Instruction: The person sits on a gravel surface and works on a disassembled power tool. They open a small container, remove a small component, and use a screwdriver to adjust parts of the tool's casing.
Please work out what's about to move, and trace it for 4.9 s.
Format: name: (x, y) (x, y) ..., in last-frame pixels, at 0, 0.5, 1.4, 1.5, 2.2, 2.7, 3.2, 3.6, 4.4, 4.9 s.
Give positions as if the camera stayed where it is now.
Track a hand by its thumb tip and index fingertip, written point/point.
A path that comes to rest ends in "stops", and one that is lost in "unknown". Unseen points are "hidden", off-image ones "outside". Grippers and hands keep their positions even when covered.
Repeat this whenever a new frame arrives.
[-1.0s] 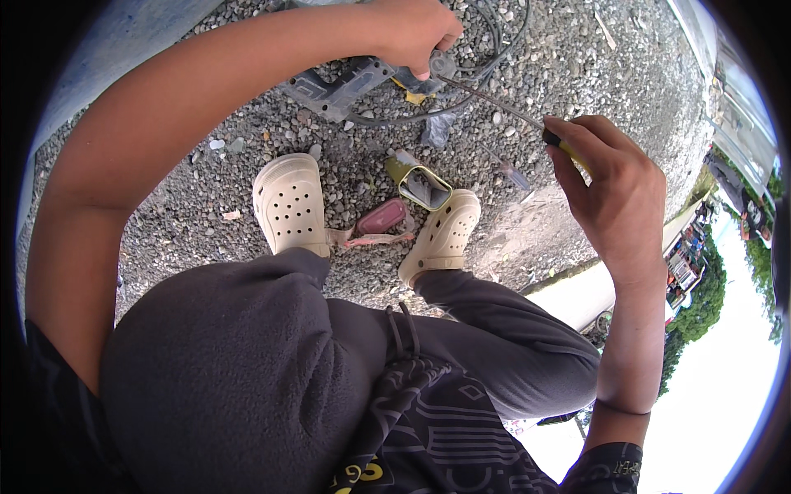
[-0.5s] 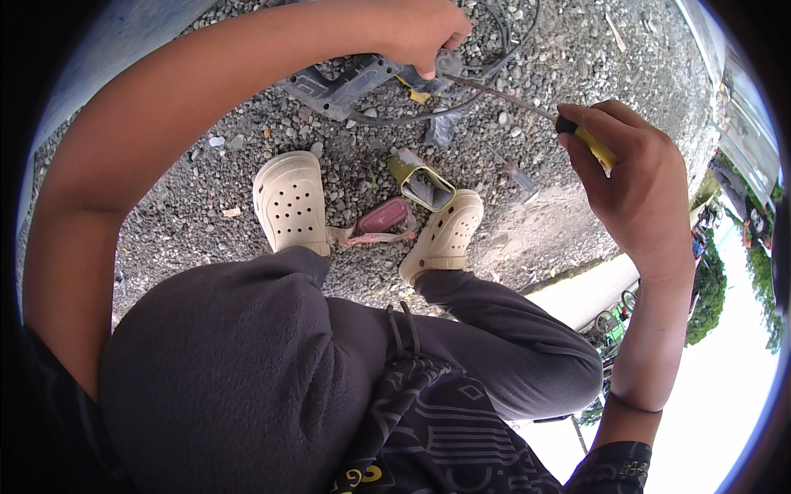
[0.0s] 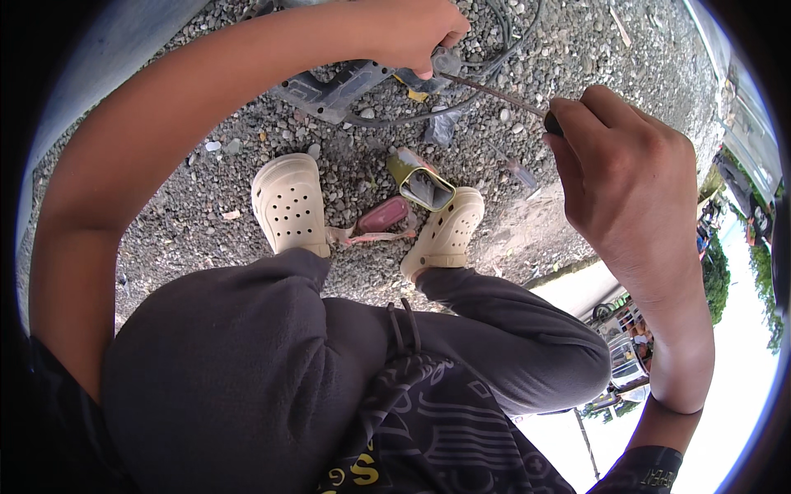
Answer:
yellow and black screwdriver: (551, 121) (551, 119) (540, 141) (540, 141) (540, 141) (540, 141) (540, 141) (533, 138) (631, 220) (607, 203)
grey Makita hammer drill: (346, 79) (350, 79) (367, 1) (356, 3) (741, 177) (538, 54) (525, 64) (525, 64) (537, 73) (540, 78)
left hand: (423, 73)/(434, 44) (425, 75)/(433, 44) (251, 25)/(250, 42) (176, 37)/(201, 49) unknown
right hand: (571, 137)/(571, 121) (552, 124)/(572, 128) (303, 116)/(329, 75) (274, 87)/(299, 45) unknown

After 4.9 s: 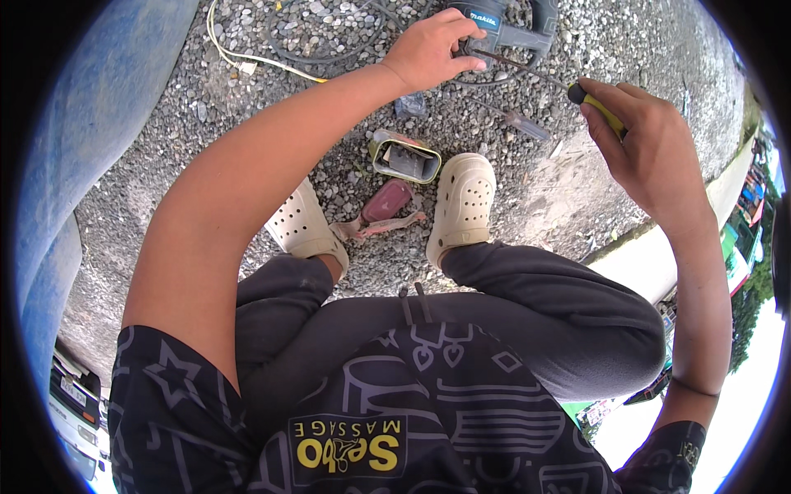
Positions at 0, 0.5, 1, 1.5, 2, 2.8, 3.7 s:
grey Makita hammer drill: (489, 15) (493, 16) (492, 12) (495, 11) outside outside (489, 1)
left hand: (481, 63)/(477, 36) (480, 62)/(476, 35) (489, 66)/(486, 37) (486, 65)/(483, 37) (421, 33)/(425, 18) (443, 50)/(462, 32) (465, 61)/(479, 41)
right hand: (593, 108)/(585, 82) (589, 104)/(586, 88) (593, 95)/(587, 83) (585, 89)/(579, 71) (464, 56)/(459, 45) (517, 99)/(523, 91) (576, 108)/(574, 100)

